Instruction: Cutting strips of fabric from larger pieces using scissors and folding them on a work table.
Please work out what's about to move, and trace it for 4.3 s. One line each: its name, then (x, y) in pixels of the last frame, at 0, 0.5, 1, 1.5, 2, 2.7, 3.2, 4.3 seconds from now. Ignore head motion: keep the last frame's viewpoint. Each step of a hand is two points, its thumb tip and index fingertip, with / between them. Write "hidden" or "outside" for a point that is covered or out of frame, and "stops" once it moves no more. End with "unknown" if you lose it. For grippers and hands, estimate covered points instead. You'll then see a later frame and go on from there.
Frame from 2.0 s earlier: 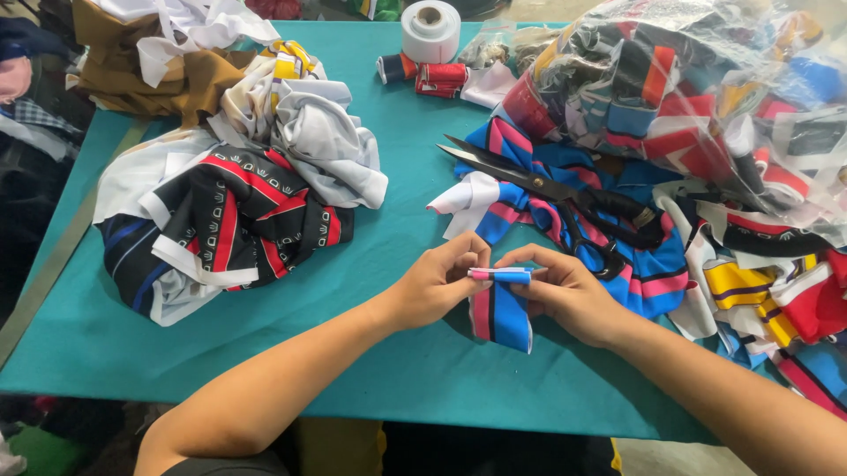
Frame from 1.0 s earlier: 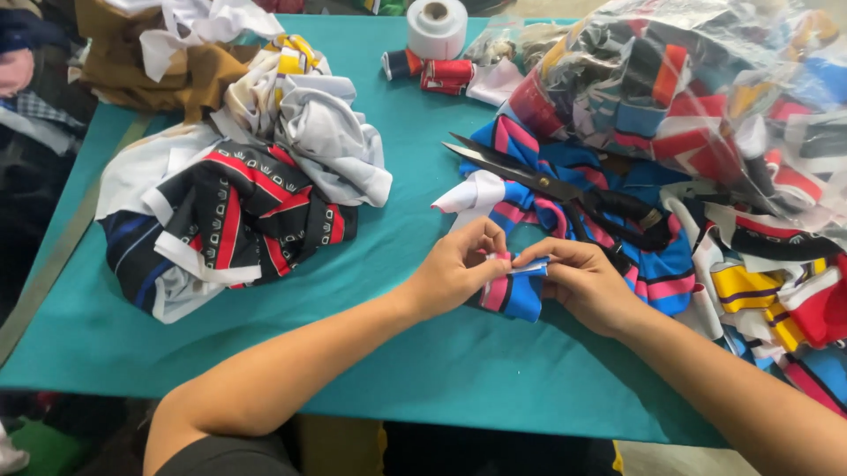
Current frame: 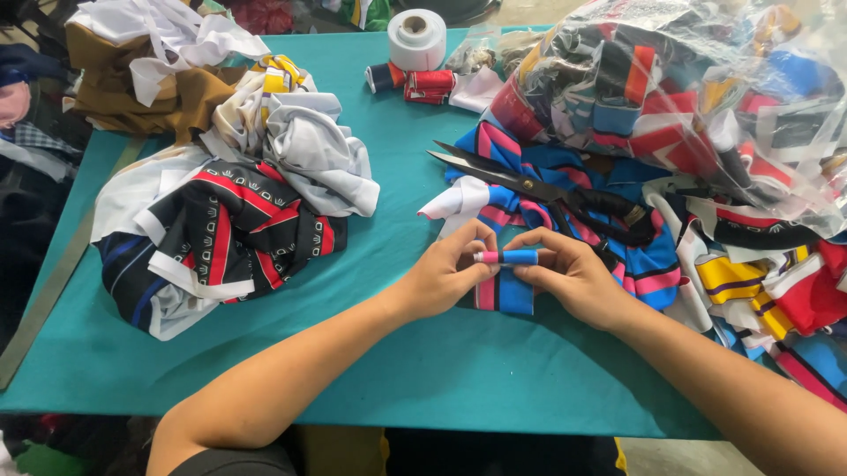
left hand: (494, 268)/(494, 254) (497, 260)/(490, 247) (494, 266)/(489, 250) (495, 268)/(501, 249) (494, 282)/(495, 258) (504, 285)/(497, 259) (508, 283)/(486, 278) (511, 283)/(536, 251)
right hand: (516, 268)/(504, 248) (519, 265)/(505, 253) (511, 263)/(501, 246) (513, 270)/(503, 253) (514, 276)/(500, 253) (508, 286)/(503, 262) (510, 287)/(507, 264) (497, 292)/(501, 273)

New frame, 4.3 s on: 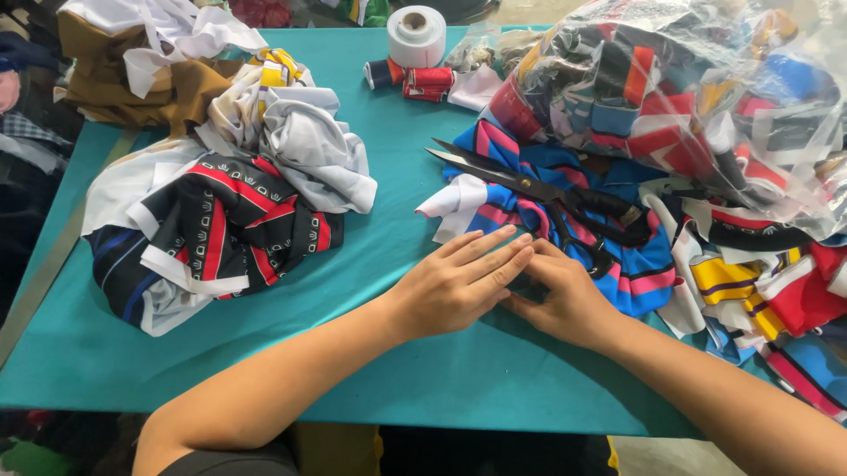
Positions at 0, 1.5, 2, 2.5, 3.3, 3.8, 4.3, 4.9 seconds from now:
small blue and pink fabric strip: hidden (527, 230) (511, 248) (511, 259) (673, 291) outside (701, 110) (708, 120)
left hand: (510, 282)/(535, 250) (522, 247)/(527, 237) (518, 259)/(528, 250) (529, 279)/(519, 243) (599, 265)/(599, 259) (648, 257)/(650, 247) (647, 260)/(650, 248) outside
right hand: (495, 291)/(499, 272) (517, 274)/(526, 256) (525, 259)/(525, 244) (533, 265)/(533, 245) (659, 308)/(703, 268) outside (755, 136)/(748, 140) (612, 274)/(615, 268)

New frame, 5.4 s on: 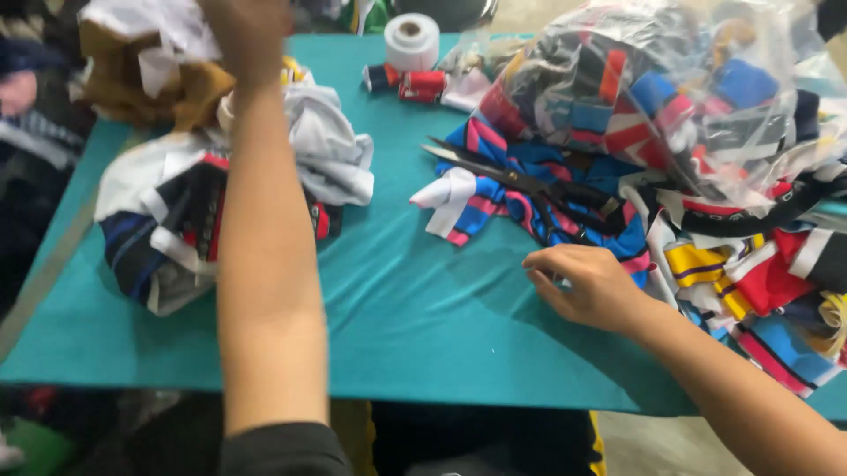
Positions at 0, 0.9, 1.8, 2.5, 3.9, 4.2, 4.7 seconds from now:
large black scissors: (532, 185) (532, 185) (532, 185) (532, 185) (532, 185) (518, 183) (517, 200)
large blue and pink striped fabric: (532, 208) (532, 208) (532, 208) (532, 208) (532, 208) (532, 208) (505, 212)
left hand: (240, 10)/(242, 6) (543, 300)/(517, 293) (511, 260)/(517, 251) (374, 31)/(382, 55) (462, 222)/(443, 250) (448, 226)/(429, 256) (459, 223)/(470, 201)
right hand: (531, 277)/(527, 270) (600, 225)/(576, 206) (580, 256)/(587, 220) (543, 253)/(536, 217) (516, 220)/(515, 178) (510, 212)/(527, 174) (511, 233)/(527, 195)

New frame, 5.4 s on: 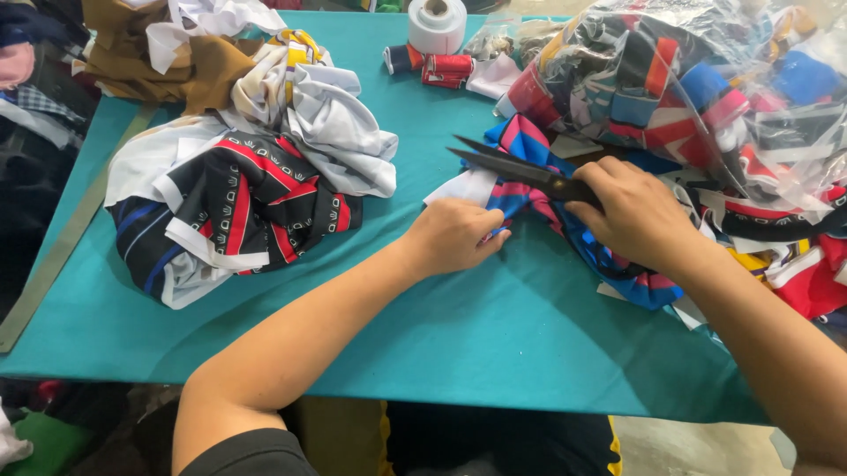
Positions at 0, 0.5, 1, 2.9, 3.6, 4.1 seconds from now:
large black scissors: (564, 186) (597, 180) (604, 189) stops
large blue and pink striped fabric: (545, 204) (554, 205) (554, 204) (594, 199) stops
left hand: (501, 231)/(482, 232) (521, 269)/(491, 255) (514, 238)/(512, 227) (360, 57)/(330, 20) (559, 406)/(564, 303) (538, 278)/(503, 270)
right hand: (576, 207)/(577, 179) (597, 198)/(604, 174) (641, 312)/(645, 297) (509, 258)/(526, 193) (554, 270)/(509, 220) (666, 240)/(712, 179)

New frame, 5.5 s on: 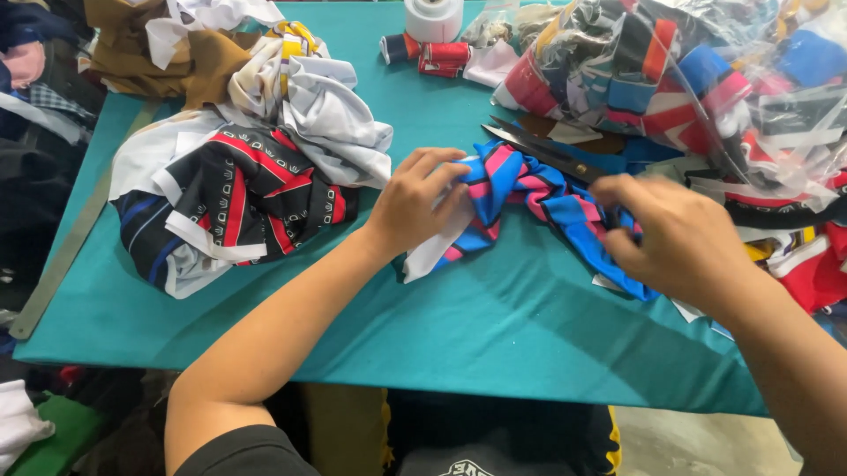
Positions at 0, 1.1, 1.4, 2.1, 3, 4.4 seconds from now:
large black scissors: (596, 176) (630, 141) (626, 148) (628, 149) (616, 180) (616, 180)
large blue and pink striped fabric: (536, 196) (569, 177) (556, 186) (548, 203) (509, 247) (517, 184)
left hand: (464, 185)/(466, 173) (504, 198)/(504, 173) (484, 202)/(493, 189) (484, 227)/(493, 232) (445, 152)/(433, 147) (472, 233)/(473, 226)
right hand: (618, 234)/(598, 194) (609, 157)/(639, 131) (607, 166)/(630, 138) (607, 161)/(630, 137) (561, 242)/(563, 225) (571, 211)/(568, 208)

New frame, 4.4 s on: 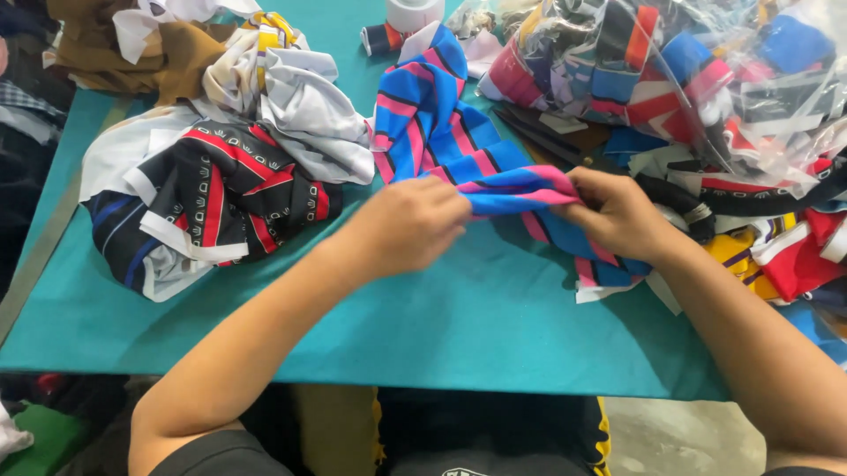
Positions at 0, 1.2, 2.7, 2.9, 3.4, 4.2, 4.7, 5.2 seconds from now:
large black scissors: (596, 164) (596, 164) (596, 164) (596, 164) (596, 164) (599, 168) (544, 201) (507, 179)
large blue and pink striped fabric: (492, 178) (465, 166) (483, 210) (487, 218) (492, 153) (474, 182) (469, 167) (469, 167)
left hand: (456, 227)/(456, 221) (454, 158)/(452, 173) (464, 114)/(462, 119) (490, 203)/(461, 170) (451, 66)/(434, 23) (526, 248)/(514, 246) (543, 244)/(542, 227) (494, 165)/(512, 195)
right hand: (555, 204)/(553, 201) (533, 211)/(538, 200) (532, 232)/(533, 224) (532, 231)/(535, 226) (545, 195)/(548, 183) (589, 182)/(606, 159) (544, 206)/(540, 186) (564, 199)/(551, 170)

